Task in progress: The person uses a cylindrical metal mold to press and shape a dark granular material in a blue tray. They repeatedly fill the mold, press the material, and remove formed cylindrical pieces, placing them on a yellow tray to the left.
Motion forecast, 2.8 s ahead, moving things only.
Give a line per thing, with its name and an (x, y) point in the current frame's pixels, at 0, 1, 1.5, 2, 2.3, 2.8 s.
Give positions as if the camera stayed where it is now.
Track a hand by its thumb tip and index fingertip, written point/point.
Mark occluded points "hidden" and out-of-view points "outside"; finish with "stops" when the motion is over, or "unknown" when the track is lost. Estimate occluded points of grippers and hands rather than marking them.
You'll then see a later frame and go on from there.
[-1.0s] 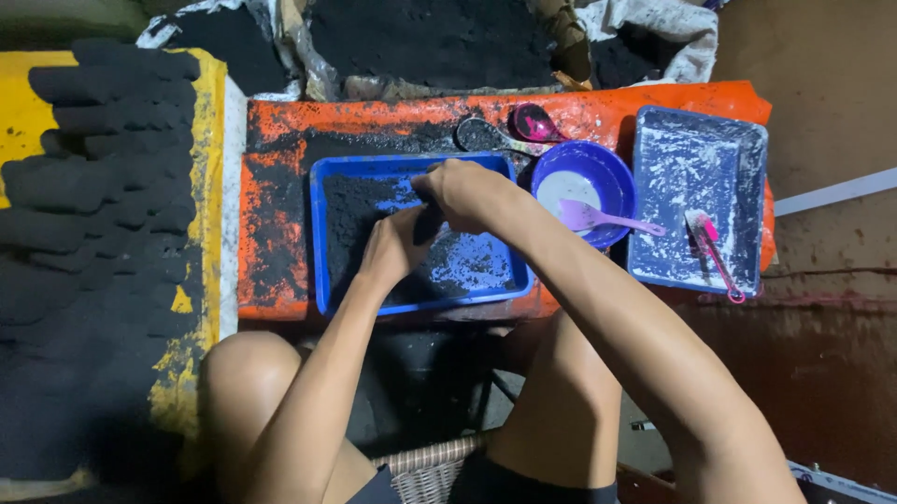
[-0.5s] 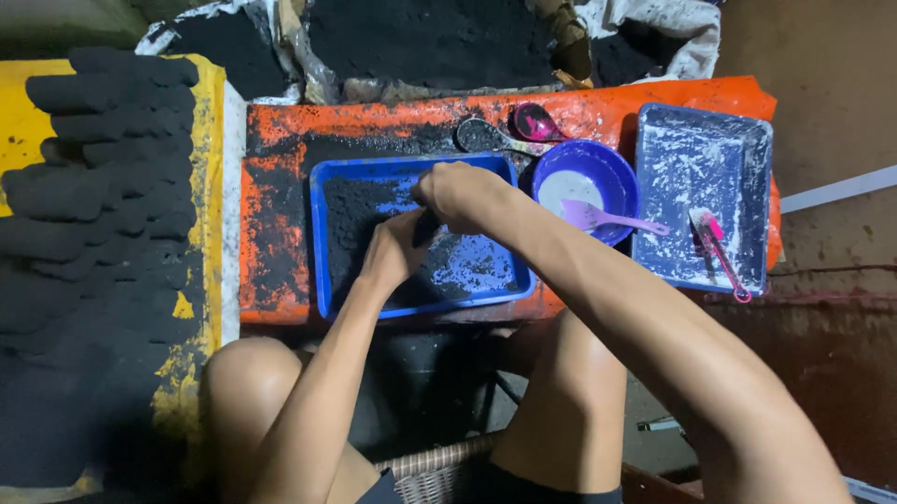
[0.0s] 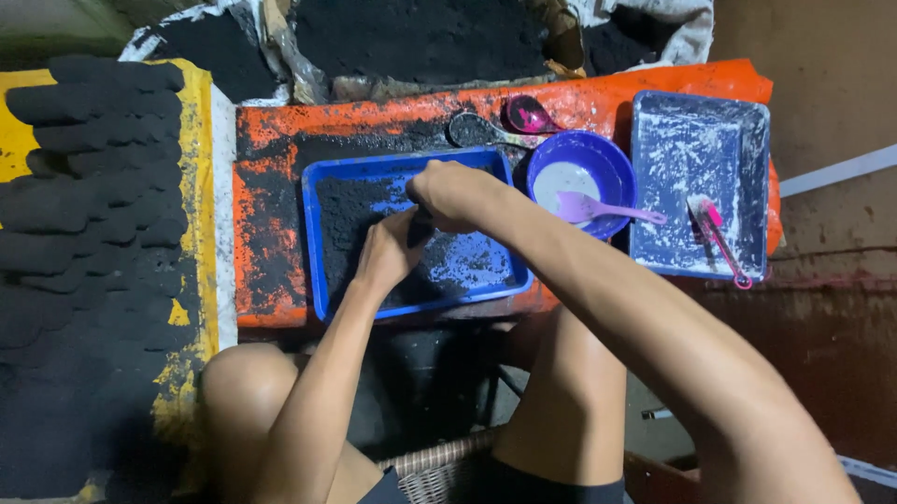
left hand: (429, 236)/(425, 214) (440, 242)/(422, 232) (448, 233)/(432, 221) (444, 233)/(433, 220) (440, 236)/(432, 230) (435, 235)/(431, 213)
right hand: (436, 217)/(429, 209) (426, 201)/(429, 215) (435, 199)/(437, 211) (428, 207)/(425, 198) (422, 208)/(407, 211) (439, 212)/(404, 187)

